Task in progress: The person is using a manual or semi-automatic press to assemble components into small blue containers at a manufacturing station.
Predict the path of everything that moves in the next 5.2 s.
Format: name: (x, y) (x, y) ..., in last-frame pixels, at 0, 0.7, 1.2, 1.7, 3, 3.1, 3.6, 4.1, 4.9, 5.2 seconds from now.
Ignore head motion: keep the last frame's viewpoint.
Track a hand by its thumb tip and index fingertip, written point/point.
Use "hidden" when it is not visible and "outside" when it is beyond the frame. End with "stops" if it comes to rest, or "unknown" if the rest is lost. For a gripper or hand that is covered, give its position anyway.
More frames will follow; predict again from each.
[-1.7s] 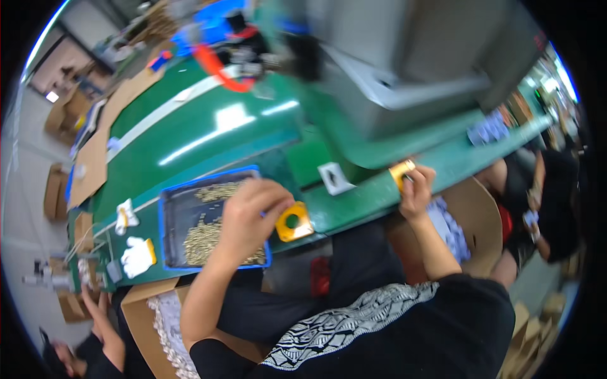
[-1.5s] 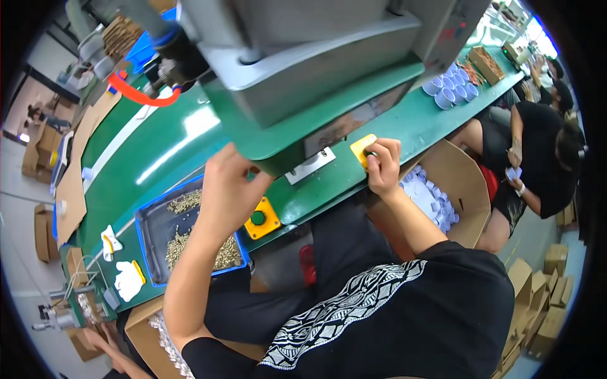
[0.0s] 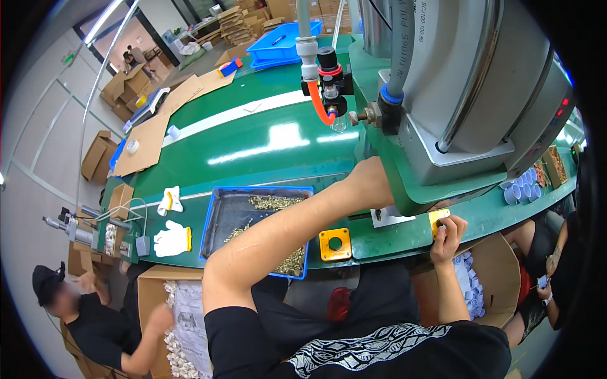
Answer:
bunch of small blue cups: (522, 188) (522, 188) (522, 188) (522, 188) (522, 188) (522, 188) (522, 188) (522, 188) (503, 177) (490, 186)
left hand: (400, 187)/(400, 183) (350, 246)/(347, 239) (307, 224)/(305, 218) (323, 197)/(327, 189) (273, 227)/(269, 226) (274, 224)/(271, 223) (260, 232)/(259, 229) (247, 228)/(246, 225) stops
right hand: (441, 228)/(442, 221) (454, 223)/(458, 207) (471, 199)/(465, 182) (473, 182)/(467, 170) (437, 216)/(440, 197) (419, 220)/(434, 191) (447, 134)/(460, 123) (508, 147)/(517, 140) (514, 163)/(520, 163) (501, 167)/(502, 163)

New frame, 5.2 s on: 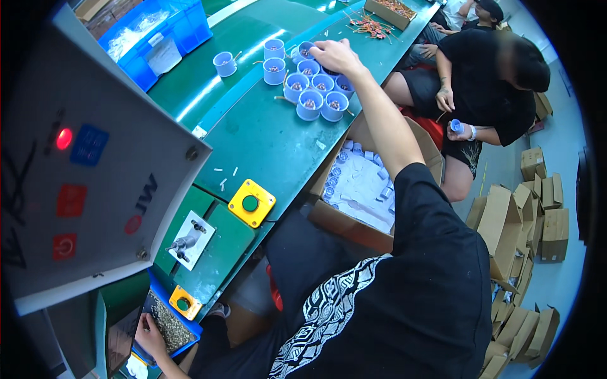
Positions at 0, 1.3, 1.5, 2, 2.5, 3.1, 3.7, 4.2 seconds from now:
small blue plastic cup: hidden hidden hidden (214, 172) (158, 283) (159, 269) (168, 263) (168, 263)
bunch of small blue cups: (311, 81) (253, 133) (258, 126) (261, 146) stops
left hand: (146, 315)/(145, 316) (147, 318)/(146, 318) (148, 321)/(147, 321) (152, 318)/(149, 318) (154, 322)/(151, 321) (157, 317)/(154, 315) (192, 305)/(189, 304) (149, 302)/(148, 302)
right hand: (311, 52)/(313, 46) (196, 108)/(199, 99) (201, 111)/(201, 102) (205, 154)/(204, 111) (164, 260)/(150, 229) (173, 251)/(161, 217) (255, 204)/(254, 198) outside

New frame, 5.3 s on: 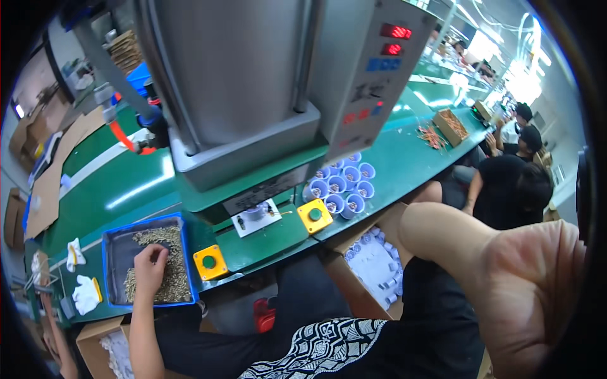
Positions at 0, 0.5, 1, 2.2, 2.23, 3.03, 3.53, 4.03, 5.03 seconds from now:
small blue plastic cup: (252, 210) (252, 210) (252, 210) (252, 210) (252, 210) (252, 210) (252, 210) (252, 210) (264, 187)
left hand: (160, 252)/(158, 253) (162, 251)/(161, 251) (204, 240)/(201, 235) (216, 247)/(216, 239) (211, 259)/(211, 251) (188, 269)/(185, 255) (185, 274)/(184, 261) (186, 274)/(184, 269) (186, 276)/(184, 270)

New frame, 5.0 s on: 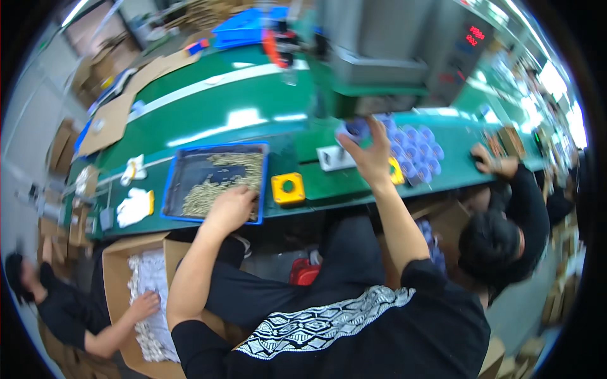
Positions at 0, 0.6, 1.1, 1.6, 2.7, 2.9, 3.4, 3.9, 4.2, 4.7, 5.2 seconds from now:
small blue plastic cup: (353, 132) hidden hidden hidden hidden hidden (430, 103) (430, 103) (430, 103) hidden hidden
small blue plastic cup: hidden hidden hidden (441, 152) (336, 142) stops
left hand: (252, 205)/(251, 200) (236, 208)/(234, 205) (229, 202)/(227, 198) (226, 200)/(225, 197) (261, 206)/(263, 204) (264, 204)/(265, 201) (264, 196)/(265, 192) (259, 195)/(260, 192) (266, 189)/(267, 185) (305, 132)/(304, 123) (327, 144)/(323, 133)
right hand: (339, 137)/(357, 116) (388, 96)/(401, 80) (435, 159)/(437, 147) (446, 159)/(449, 153) (375, 186)/(383, 173) (372, 184)/(377, 172) (371, 184)/(378, 172) (375, 184)/(380, 174) (374, 184)/(376, 174) (380, 184)/(382, 174) unknown

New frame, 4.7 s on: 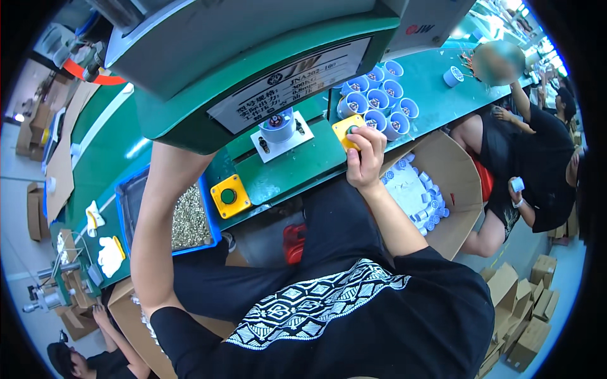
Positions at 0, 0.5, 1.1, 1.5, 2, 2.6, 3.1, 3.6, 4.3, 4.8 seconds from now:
small blue plastic cup: (276, 125) (276, 125) (276, 125) (276, 125) (276, 125) (276, 125) (316, 108) hidden hidden hidden
left hand: (228, 122)/(223, 110) (266, 121)/(257, 107) (230, 208)/(233, 199) (226, 210)/(224, 199) (195, 226)/(194, 222) (195, 225)/(193, 222) (195, 217)/(194, 212) (212, 206)/(211, 200) (201, 208)/(201, 202) (202, 209)/(201, 205)

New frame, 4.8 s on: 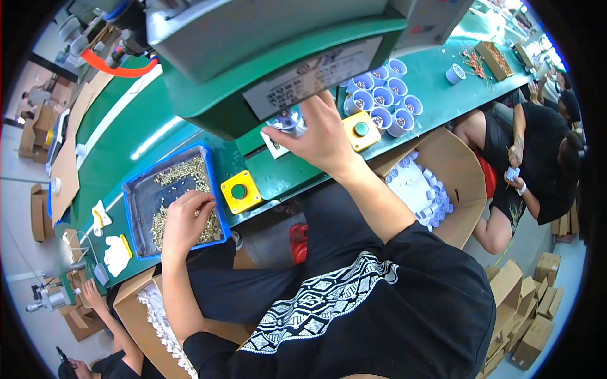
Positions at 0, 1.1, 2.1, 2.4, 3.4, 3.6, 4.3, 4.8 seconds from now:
left hand: (211, 204)/(210, 199) (243, 196)/(241, 191) (236, 137)/(234, 130) (264, 117)/(259, 105) (297, 114)/(296, 80) (263, 175)/(258, 160) (204, 208)/(197, 200) (211, 208)/(210, 204)
right hand: (272, 131)/(285, 91) (348, 128)/(351, 123) (350, 140)/(351, 136) (355, 142)/(355, 138) (358, 139)/(356, 138) (355, 142)/(355, 136) (359, 140)/(360, 130) (359, 138)/(359, 130)

